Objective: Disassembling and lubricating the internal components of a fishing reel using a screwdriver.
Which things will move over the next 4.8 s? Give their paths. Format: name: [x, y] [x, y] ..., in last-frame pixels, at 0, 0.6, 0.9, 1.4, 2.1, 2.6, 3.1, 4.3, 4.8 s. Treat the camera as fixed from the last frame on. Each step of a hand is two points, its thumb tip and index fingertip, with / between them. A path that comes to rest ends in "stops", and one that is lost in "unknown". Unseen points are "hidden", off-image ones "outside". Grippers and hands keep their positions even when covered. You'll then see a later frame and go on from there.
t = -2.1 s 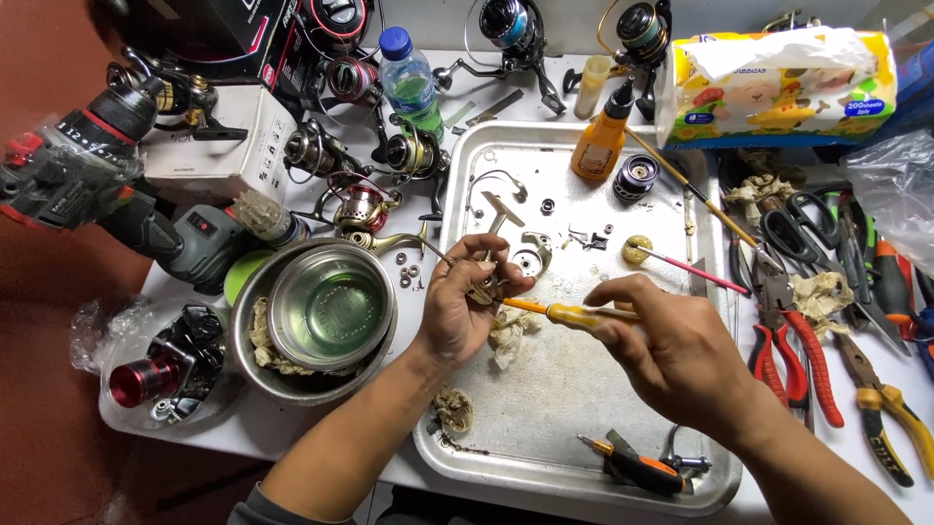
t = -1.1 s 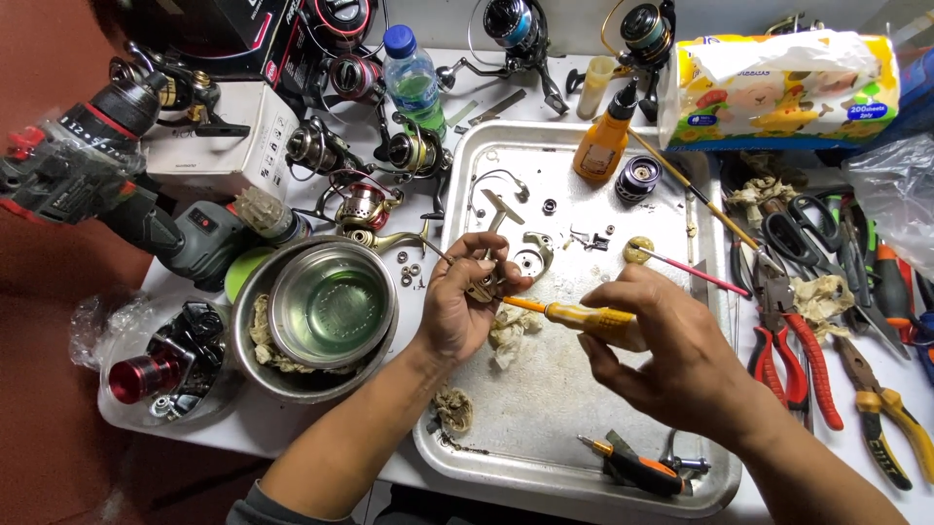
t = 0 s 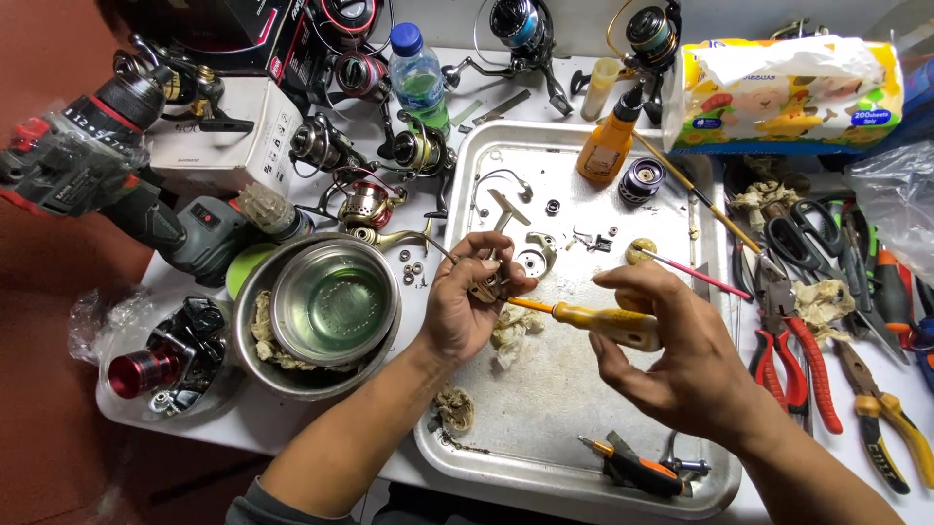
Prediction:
yellow and white screwdriver with orange shaft: [579, 316] [583, 316] [586, 318] [587, 317] [588, 307] [591, 306] [629, 262] [601, 302] [602, 300]
left hand: [493, 267]/[507, 245] [494, 267]/[508, 245] [493, 267]/[507, 245] [494, 269]/[510, 247] [493, 264]/[508, 246] [493, 261]/[507, 248] [477, 247]/[515, 235] [480, 245]/[523, 250] [489, 249]/[529, 253]
right hand: [596, 342]/[607, 282] [615, 319]/[606, 270] [594, 355]/[607, 279] [623, 342]/[623, 268] [613, 329]/[607, 283] [639, 325]/[616, 317] [636, 291]/[621, 257] [628, 310]/[613, 293] [631, 305]/[617, 285]

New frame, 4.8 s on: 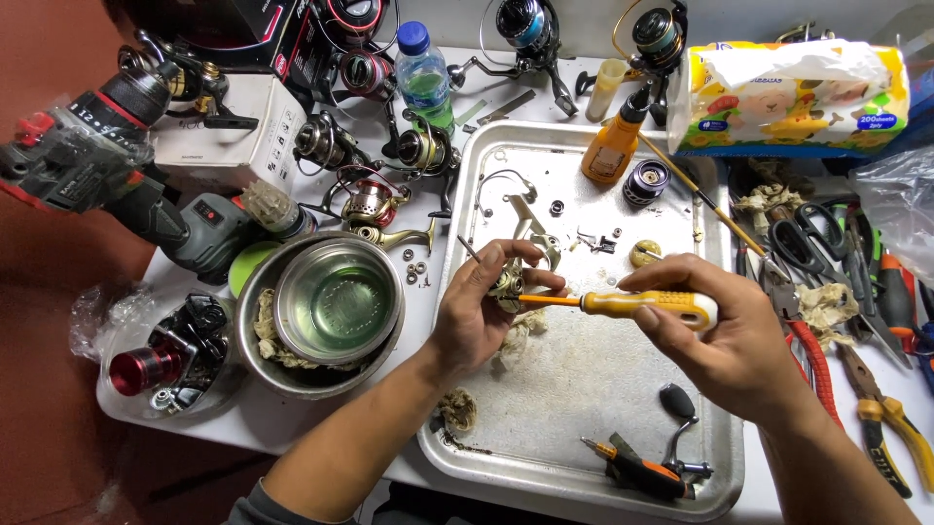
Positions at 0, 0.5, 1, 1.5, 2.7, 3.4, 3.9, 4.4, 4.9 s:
yellow and white screwdriver with orange shaft: [610, 303] [613, 303] [613, 303] [616, 301] [736, 290] [602, 342] [604, 348] [739, 284] [669, 290]
silver fishing reel body with shaft: [508, 284] [510, 284] [510, 283] [509, 284] [526, 287] [539, 300] [544, 301] [530, 287] [533, 289]
left hand: [497, 250]/[536, 255] [502, 252]/[537, 255] [502, 250]/[537, 254] [468, 242]/[531, 260] [520, 316]/[543, 258] [552, 333]/[560, 274] [556, 330]/[564, 280] [537, 310]/[543, 266] [543, 314]/[546, 276]
right hand: [640, 309]/[626, 288] [664, 290]/[637, 276] [640, 329]/[658, 251] [650, 315]/[655, 250] [695, 303]/[705, 282] [564, 320]/[561, 311] [571, 332]/[570, 308] [811, 260]/[796, 256] [720, 265]/[716, 270]

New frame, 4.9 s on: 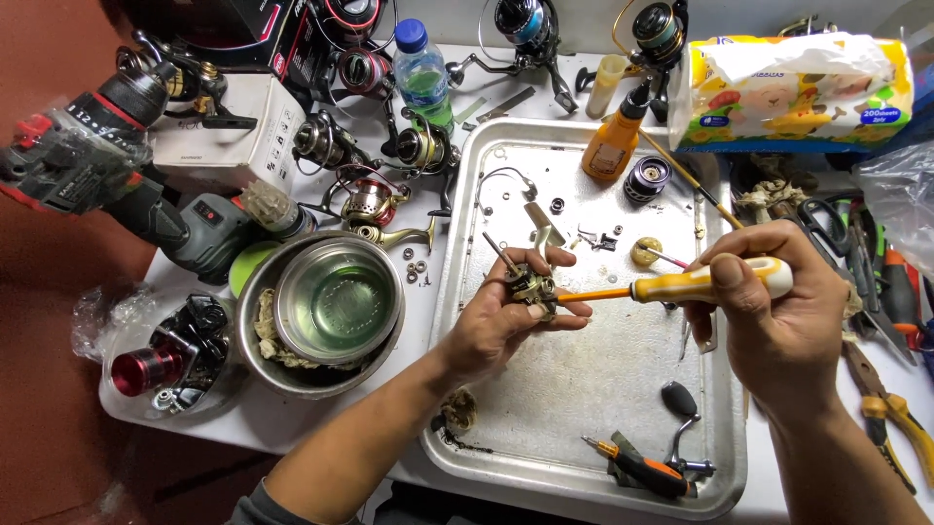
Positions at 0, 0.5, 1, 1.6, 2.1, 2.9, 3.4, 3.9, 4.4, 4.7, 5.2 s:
yellow and white screwdriver with orange shaft: [670, 287] [671, 288] [670, 290] [670, 291] [669, 290] [663, 288] [661, 287] [663, 286] [660, 289] [717, 245] [608, 299]
left hand: [543, 312]/[545, 274] [546, 314]/[549, 276] [547, 316]/[552, 279] [545, 326]/[554, 284] [549, 319]/[553, 284] [545, 316]/[550, 282] [540, 325]/[546, 279] [537, 322]/[548, 279] [549, 314]/[555, 283] [558, 312]/[561, 277] [572, 335]/[562, 278]
right hand: [721, 262]/[717, 267] [719, 259]/[717, 264] [720, 263]/[715, 266] [714, 295]/[712, 253] [713, 300]/[718, 235] [701, 273]/[689, 238] [691, 303]/[692, 271] [695, 301]/[695, 272] [687, 301]/[687, 271] [742, 255]/[747, 240] [576, 326]/[574, 309]

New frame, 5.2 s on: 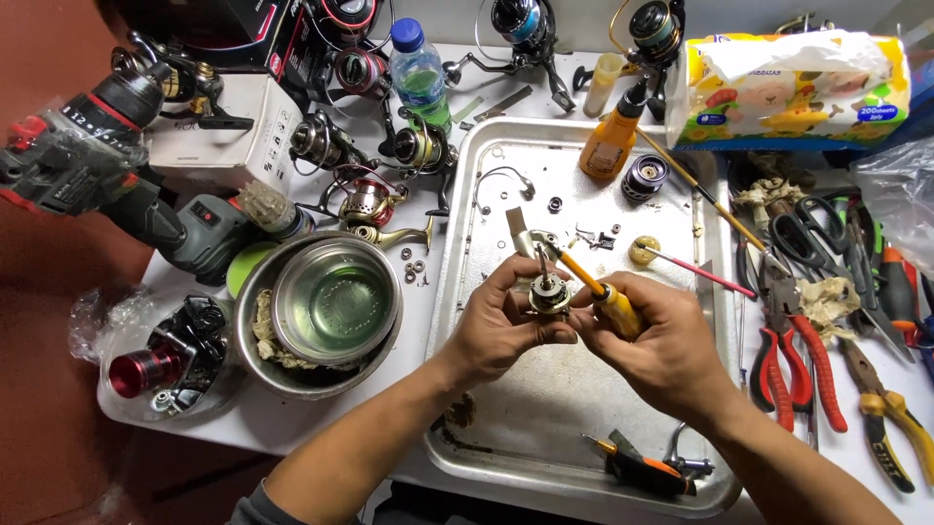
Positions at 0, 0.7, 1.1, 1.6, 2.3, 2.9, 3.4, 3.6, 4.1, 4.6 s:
yellow and white screwdriver with orange shaft: [606, 298] [607, 305] [605, 294] [561, 267] [475, 291] [556, 315] [550, 334] [556, 334] [620, 304] [605, 311]
silver fishing reel body with shaft: [547, 295] [536, 291] [526, 287] [390, 250] [392, 254] [495, 283] [508, 287] [504, 288] [476, 280] [479, 286]
left hand: [571, 334]/[561, 277] [573, 318]/[558, 270] [558, 315]/[548, 273] [382, 247]/[387, 228] [382, 254]/[388, 231] [481, 268]/[497, 244] [510, 274]/[513, 250] [506, 268]/[512, 246] [481, 248]/[489, 242] [496, 268]/[499, 258]
right hand: [574, 325]/[573, 308] [592, 308]/[586, 298] [598, 301]/[594, 293] [545, 297]/[543, 283] [471, 313]/[472, 305] [524, 321]/[524, 299] [534, 317]/[526, 307] [540, 331]/[539, 304] [634, 328]/[623, 297] [609, 329]/[601, 310]

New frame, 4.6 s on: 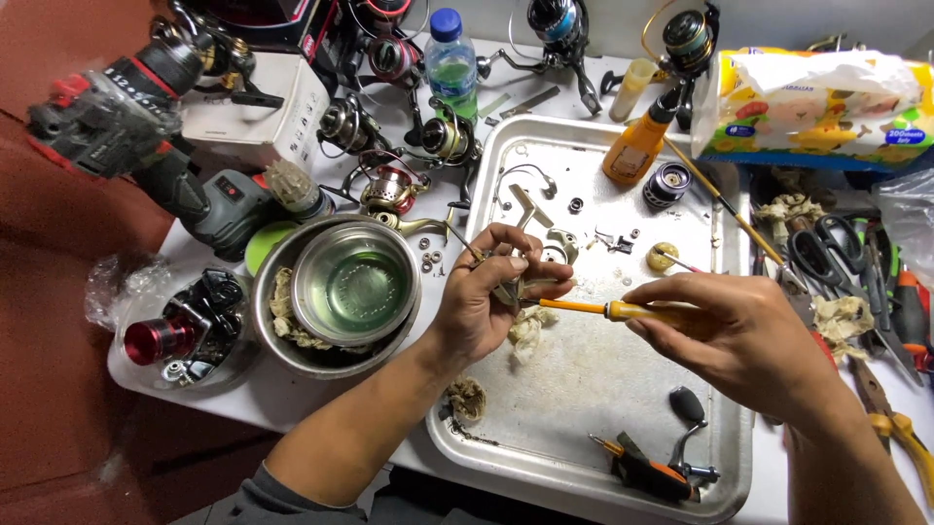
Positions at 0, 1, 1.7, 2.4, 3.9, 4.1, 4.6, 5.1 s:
yellow and white screwdriver with orange shaft: [630, 312] [623, 302] [624, 299] [625, 305] [624, 345] [622, 342] [714, 333] [646, 343]
silver fishing reel body with shaft: [505, 279] [509, 285] [512, 277] [512, 282] [556, 307] [557, 308] [551, 304] [559, 301]
left hand: [524, 261]/[527, 251] [533, 267]/[533, 257] [530, 262]/[530, 253] [530, 265]/[530, 253] [543, 293]/[564, 279] [546, 297]/[565, 281] [546, 276]/[559, 279] [570, 319]/[595, 289]
right hand: [634, 330]/[627, 311] [646, 293]/[632, 266] [655, 298]/[642, 257] [654, 306]/[640, 271] [579, 347]/[578, 327] [578, 340]/[578, 326] [582, 332]/[575, 324] [590, 343]/[592, 330]

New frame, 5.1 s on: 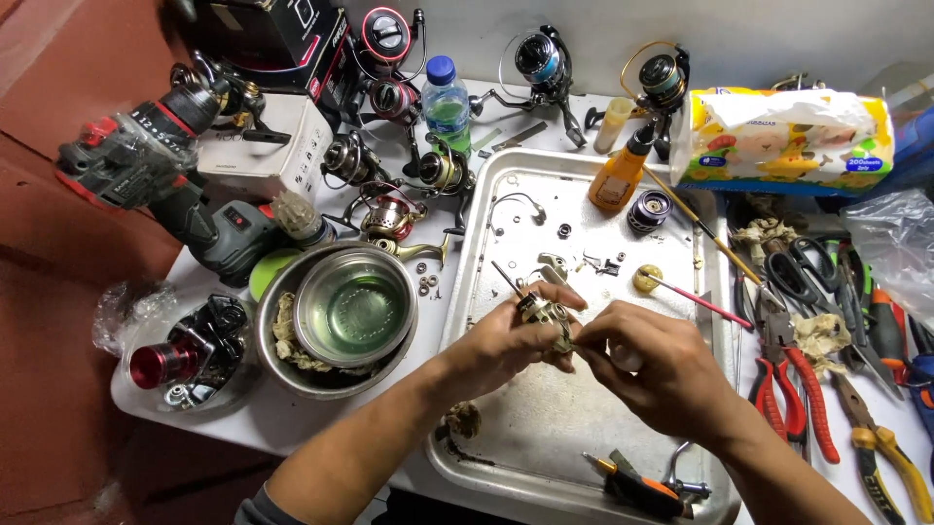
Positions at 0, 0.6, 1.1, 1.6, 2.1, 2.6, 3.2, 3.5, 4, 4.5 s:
yellow and white screwdriver with orange shaft: [628, 357] [697, 336] [635, 385] [637, 384] [600, 328] [580, 311] [621, 415] [616, 395] [624, 355] [612, 359]
silver fishing reel body with shaft: [547, 319] [564, 349] [561, 346] [563, 348] [446, 249] [416, 246] [484, 276] [509, 300] [535, 309] [541, 314]
crumpled stained whitish tissue: [523, 348] [523, 348] [523, 348] [523, 348] [523, 348] [500, 353] [492, 441] [508, 423] stops
left hand: [556, 335]/[581, 308] [569, 326]/[578, 381] [571, 332]/[572, 379] [573, 333]/[573, 378] [465, 261]/[464, 217] [445, 265]/[412, 212] [466, 272]/[496, 242] [495, 280]/[535, 264] [510, 281]/[559, 260] [522, 283]/[571, 275]
right hand: [577, 358]/[578, 346] [596, 373]/[588, 353] [591, 366]/[582, 355] [594, 362]/[591, 351] [571, 331]/[567, 314] [487, 326]/[485, 322] [502, 444]/[489, 417] [558, 385]/[574, 366] [578, 346]/[581, 308] [569, 349]/[561, 300]

